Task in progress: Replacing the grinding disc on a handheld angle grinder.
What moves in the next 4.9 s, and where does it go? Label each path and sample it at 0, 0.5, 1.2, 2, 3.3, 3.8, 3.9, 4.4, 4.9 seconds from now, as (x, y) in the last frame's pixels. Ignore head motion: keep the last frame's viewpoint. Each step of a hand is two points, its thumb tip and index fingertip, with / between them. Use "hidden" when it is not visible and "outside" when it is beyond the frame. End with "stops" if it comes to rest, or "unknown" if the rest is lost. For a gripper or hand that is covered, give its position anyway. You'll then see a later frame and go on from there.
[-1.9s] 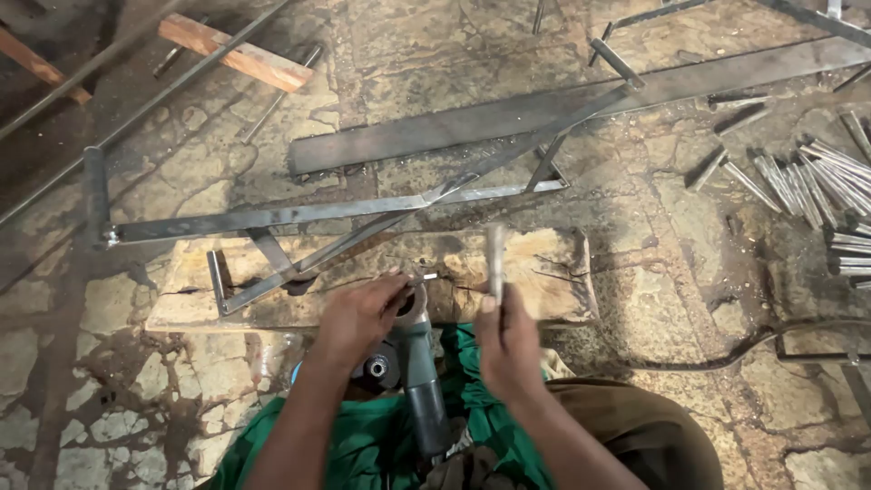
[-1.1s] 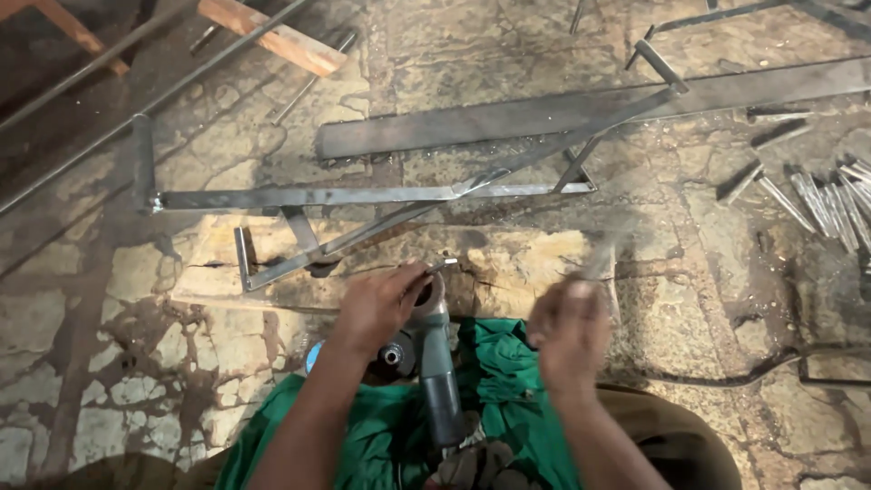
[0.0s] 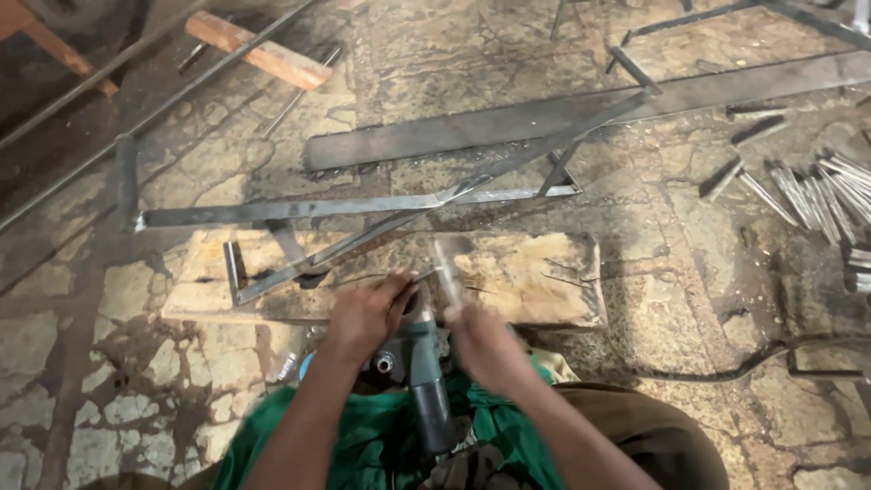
short steel rod: (448, 278) (455, 280) (483, 268) (485, 268) (488, 267) (522, 257) (539, 260) (526, 241) (553, 251)
flat metal spanner: (419, 278) (412, 275) (362, 265) (408, 276) (398, 256) (437, 268) stops
green and black angle grinder: (426, 370) (427, 367) (423, 364) (431, 357) (432, 352) (433, 353) (431, 353) (429, 354) (437, 351)
left hand: (411, 292)/(410, 277) (404, 291)/(404, 271) (393, 283)/(367, 263) (442, 318)/(394, 262) (407, 264)/(406, 250) (426, 284)/(425, 269) stops
right hand: (500, 296)/(501, 322) (448, 312)/(453, 333) (487, 291)/(478, 312) (487, 290)/(476, 311) (489, 289)/(480, 312) (505, 295)/(493, 305) (522, 293)/(507, 299) (522, 283)/(505, 287) (548, 279)/(530, 280)

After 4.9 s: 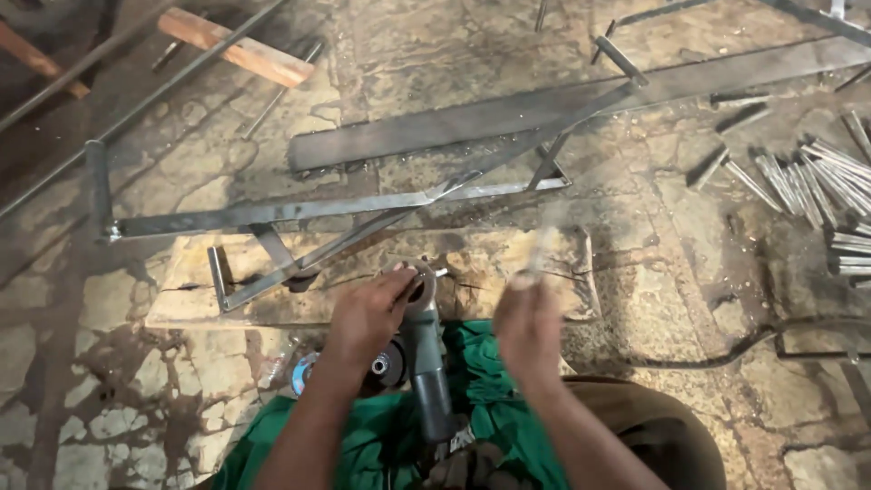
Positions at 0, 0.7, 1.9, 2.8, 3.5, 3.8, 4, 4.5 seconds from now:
short steel rod: (540, 252) (439, 281) (509, 251) (503, 242) (450, 275) (467, 270) (491, 251) (476, 265)
flat metal spanner: (427, 276) (409, 275) (402, 257) (426, 270) (418, 271) (425, 271) (403, 259) (396, 264)
left hand: (411, 291)/(411, 272) (402, 290)/(403, 272) (404, 272)/(398, 262) (409, 286)/(410, 274) (408, 286)/(404, 276) (408, 287)/(405, 273) (394, 278)/(388, 267) (400, 278)/(396, 265)
right hand: (536, 280)/(518, 282) (451, 322)/(451, 333) (498, 281)/(492, 304) (499, 278)/(492, 277) (452, 317)/(449, 325) (467, 309)/(464, 322) (483, 280)/(481, 302) (472, 291)/(476, 318)

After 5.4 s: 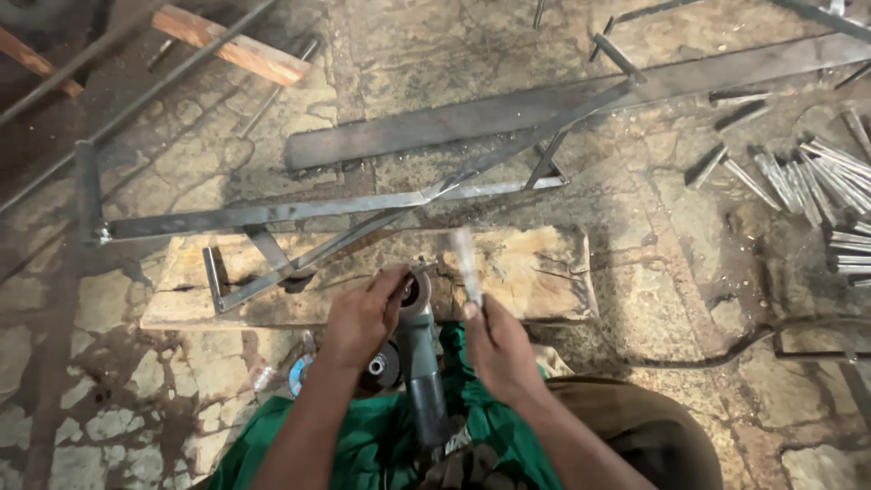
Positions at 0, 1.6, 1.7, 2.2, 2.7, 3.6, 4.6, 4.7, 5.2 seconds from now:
short steel rod: (468, 269) (508, 237) (588, 229) (564, 226) (524, 235) (512, 240) (455, 274) (529, 246) (597, 236)
flat metal spanner: (411, 271) (417, 272) (416, 270) (386, 254) (391, 262) (409, 259) (420, 268) stops
left hand: (401, 290)/(404, 267) (395, 296)/(400, 271) (396, 296)/(401, 271) (388, 273)/(385, 260) (392, 276)/(386, 261) (402, 280)/(401, 256) (411, 285)/(415, 263) (408, 288)/(416, 263) (401, 289)/(409, 266)
right hand: (466, 309)/(465, 326) (521, 280)/(509, 282) (527, 269)/(514, 274) (543, 256)/(532, 280) (513, 263)/(510, 294) (502, 269)/(502, 298) (481, 300)/(466, 317) (506, 286)/(491, 310) (534, 268)/(516, 284)

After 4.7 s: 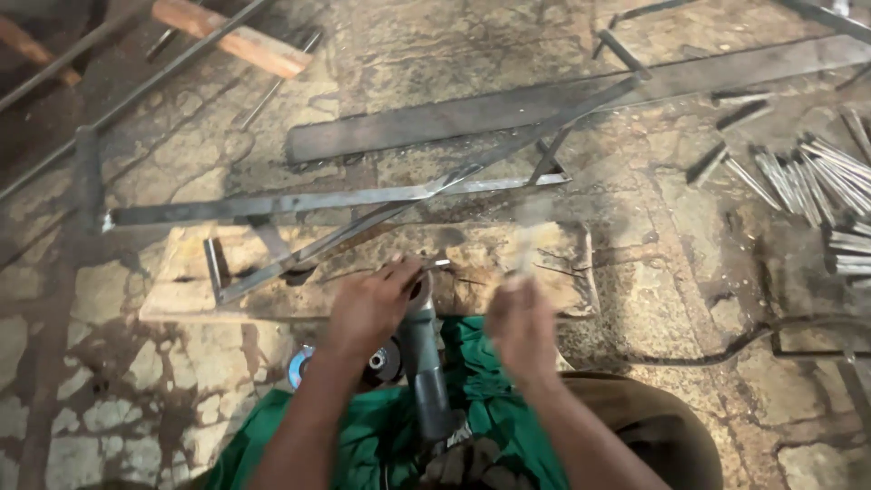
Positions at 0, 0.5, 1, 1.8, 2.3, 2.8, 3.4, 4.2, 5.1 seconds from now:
short steel rod: (528, 248) (596, 238) (570, 255) (459, 271) (513, 235) (490, 264) (534, 235) (496, 253) (493, 254)
flat metal spanner: (429, 267) (423, 265) (428, 262) (424, 267) (424, 260) (422, 262) (401, 258) (387, 259) (383, 263)
left hand: (407, 289)/(416, 264) (401, 289)/(409, 267) (405, 286)/(412, 263) (409, 284)/(411, 264) (407, 285)/(410, 264) (403, 284)/(406, 265) (397, 275)/(392, 260) (396, 270)/(383, 250) (393, 277)/(375, 250)
right hand: (506, 287)/(490, 311) (534, 269)/(515, 286) (540, 275)/(517, 285) (481, 299)/(481, 318) (490, 289)/(482, 299) (487, 303)/(485, 312) (499, 274)/(494, 287) (491, 281)/(486, 303) (490, 282)/(486, 305)

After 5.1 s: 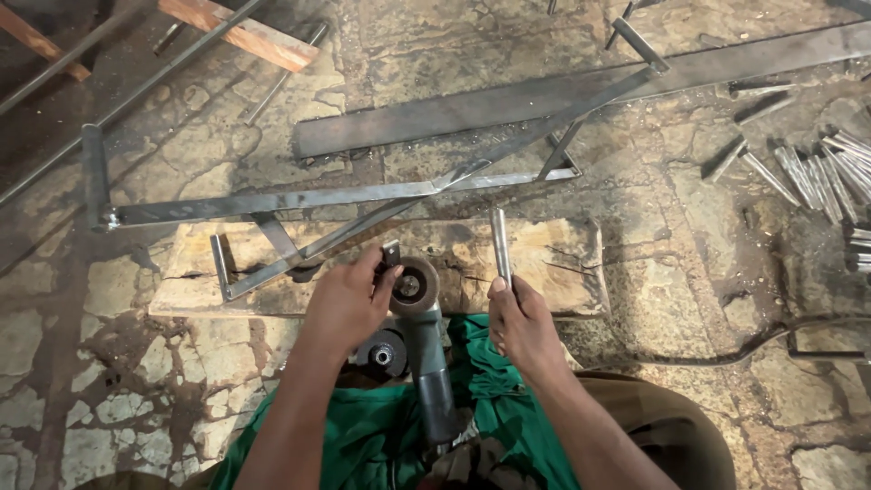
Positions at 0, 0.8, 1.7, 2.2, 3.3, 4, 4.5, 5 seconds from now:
short steel rod: (501, 250) (501, 249) (497, 250) (497, 250) (514, 245) (506, 244) (495, 258) (468, 265)
flat metal spanner: (388, 257) (427, 261) (393, 245) (404, 252) (394, 253) (402, 257) (430, 267) (425, 266)
left hand: (398, 272)/(380, 244) (416, 276)/(423, 256) (398, 260)/(387, 253) (407, 266)/(401, 253) (400, 268)/(394, 259) (403, 272)/(394, 256) (411, 282)/(412, 268) (406, 291)/(413, 269)
right hand: (498, 279)/(493, 303) (498, 277)/(488, 296) (494, 279)/(486, 297) (494, 281)/(486, 296) (518, 276)/(501, 272) (514, 275)/(496, 270) (495, 291)/(485, 296) (484, 290)/(476, 297)

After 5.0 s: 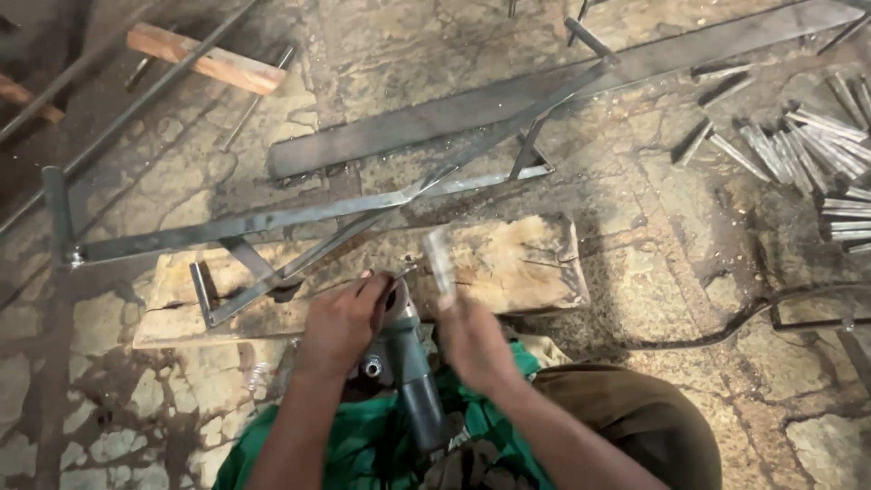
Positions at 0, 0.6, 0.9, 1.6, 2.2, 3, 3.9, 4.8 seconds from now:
short steel rod: (441, 269) (441, 281) (500, 242) (472, 250) (433, 274) (485, 242) (489, 235) (463, 251)
flat metal spanner: (399, 274) (407, 274) (392, 268) (376, 265) (395, 267) (391, 275) (371, 262) (384, 264)
left hand: (382, 300)/(387, 278) (382, 298)/(386, 277) (380, 288)/(380, 269) (377, 280)/(370, 266) (385, 287)/(381, 270) (382, 294)/(377, 279) (375, 278)/(368, 267) (381, 280)/(379, 265)
right hand: (459, 293)/(452, 301) (484, 284)/(474, 310) (486, 272)/(475, 298) (470, 277)/(469, 305) (449, 302)/(451, 310) (467, 277)/(461, 285) (467, 273)/(466, 295) (459, 280)/(464, 305)

